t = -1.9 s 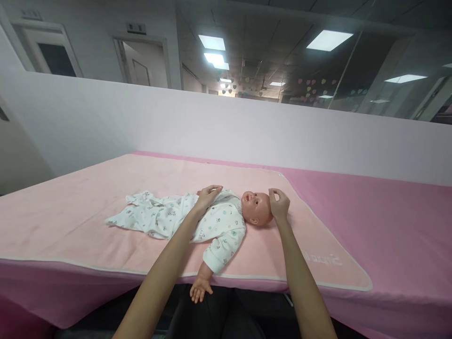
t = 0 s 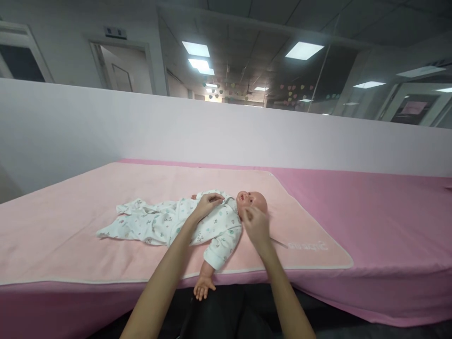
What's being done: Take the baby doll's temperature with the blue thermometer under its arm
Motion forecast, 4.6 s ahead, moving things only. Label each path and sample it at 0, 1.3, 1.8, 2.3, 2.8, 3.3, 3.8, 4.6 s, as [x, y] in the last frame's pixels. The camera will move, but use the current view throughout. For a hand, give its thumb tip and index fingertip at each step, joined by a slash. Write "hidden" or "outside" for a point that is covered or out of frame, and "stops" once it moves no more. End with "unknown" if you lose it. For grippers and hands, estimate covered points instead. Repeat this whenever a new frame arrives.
left hand: [222, 201]/[224, 199] [225, 205]/[227, 200] [222, 204]/[226, 200] [223, 204]/[225, 199] [220, 205]/[227, 200] [220, 204]/[224, 201] [208, 203]/[210, 206] [207, 212]/[211, 210]
right hand: [245, 210]/[240, 213] [227, 204]/[223, 200] [229, 205]/[223, 201] [228, 205]/[222, 201] [227, 205]/[224, 199] [225, 208]/[219, 203] [218, 209]/[211, 208] [213, 207]/[211, 209]

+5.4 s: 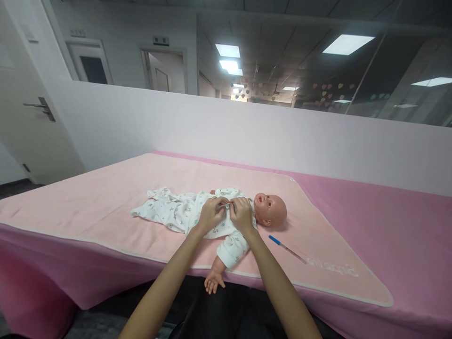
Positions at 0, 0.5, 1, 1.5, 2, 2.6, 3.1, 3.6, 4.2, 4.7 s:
left hand: [223, 209]/[230, 204] [228, 210]/[230, 208] [213, 215]/[219, 209] [213, 214]/[215, 210] [212, 211]/[212, 206] [207, 212]/[211, 204] [205, 211]/[209, 207] [213, 212]/[213, 210] [201, 204]/[201, 201] [208, 207]/[210, 209]
right hand: [233, 204]/[229, 206] [234, 205]/[232, 207] [233, 203]/[229, 204] [217, 211]/[216, 209] [218, 210]/[216, 209] [218, 209]/[216, 210] [218, 209]/[218, 211] [228, 204]/[226, 205] [235, 205]/[229, 203] [234, 206]/[229, 203]

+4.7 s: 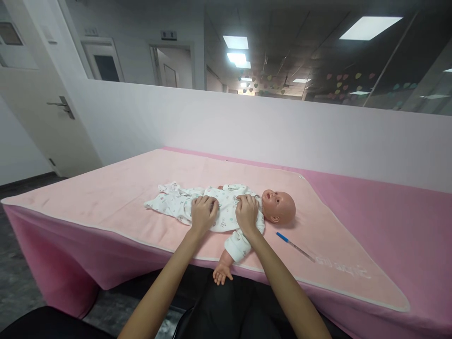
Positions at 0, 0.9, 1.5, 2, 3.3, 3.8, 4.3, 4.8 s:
blue-tipped thermometer: [295, 246] [295, 246] [295, 246] [295, 246] [290, 250] [284, 224] [277, 193] [346, 199]
left hand: [216, 202]/[217, 204] [207, 202]/[210, 202] [207, 200]/[207, 200] [204, 203]/[207, 204] [252, 200]/[254, 201] stops
right hand: [242, 202]/[236, 199] [242, 203]/[236, 200] [242, 202]/[235, 200] [242, 203]/[236, 199] [287, 235]/[284, 250] [267, 178]/[264, 198] [294, 175]/[279, 185] [283, 200]/[276, 203]

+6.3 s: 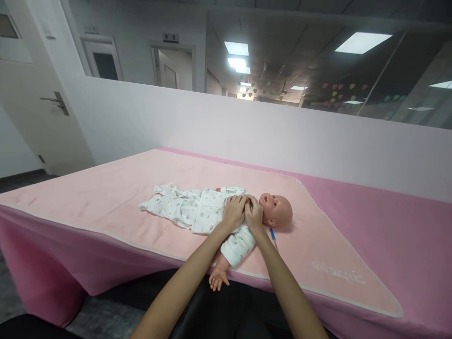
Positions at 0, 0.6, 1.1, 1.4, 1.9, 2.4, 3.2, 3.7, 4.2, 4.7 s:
left hand: [247, 205]/[249, 202] [246, 201]/[249, 203] [246, 201]/[249, 203] [246, 203]/[250, 202] [246, 203]/[249, 202] [245, 202]/[249, 200] [232, 195]/[236, 192] [232, 208]/[235, 207] stops
right hand: [242, 199]/[243, 193] [251, 209]/[247, 195] [251, 207]/[249, 193] [251, 205]/[248, 193] [250, 204]/[248, 193] [250, 204]/[249, 193] [253, 204]/[249, 197] [254, 206]/[247, 199] [239, 206]/[235, 205] [239, 205]/[236, 207]

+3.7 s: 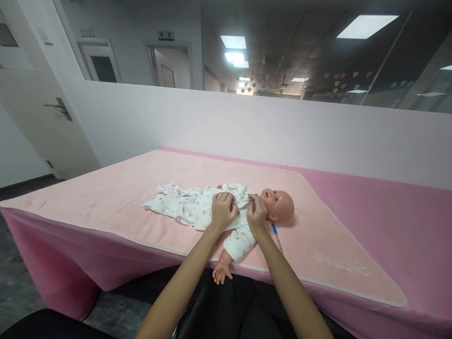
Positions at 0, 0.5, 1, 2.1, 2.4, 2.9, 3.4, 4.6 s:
left hand: [233, 205]/[235, 204] [233, 202]/[236, 200] [234, 202]/[237, 201] [217, 206]/[220, 205] [216, 205]/[219, 204] [221, 205]/[220, 203] stops
right hand: [254, 202]/[247, 196] [240, 203]/[236, 201] stops

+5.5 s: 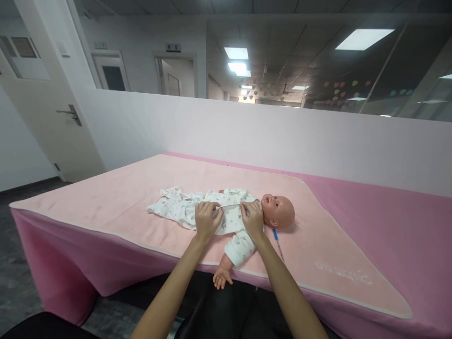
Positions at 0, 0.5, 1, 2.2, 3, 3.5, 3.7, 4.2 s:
left hand: [219, 208]/[220, 209] [211, 208]/[212, 211] [243, 193]/[247, 191] [244, 187]/[245, 193] [234, 190]/[236, 185] [236, 197]/[237, 192] stops
right hand: [242, 206]/[239, 205] [246, 207]/[242, 204] [288, 264]/[291, 263] [255, 196]/[251, 197] [254, 194]/[251, 197] [249, 200]/[248, 202] [256, 202]/[254, 205] [279, 193]/[274, 196]

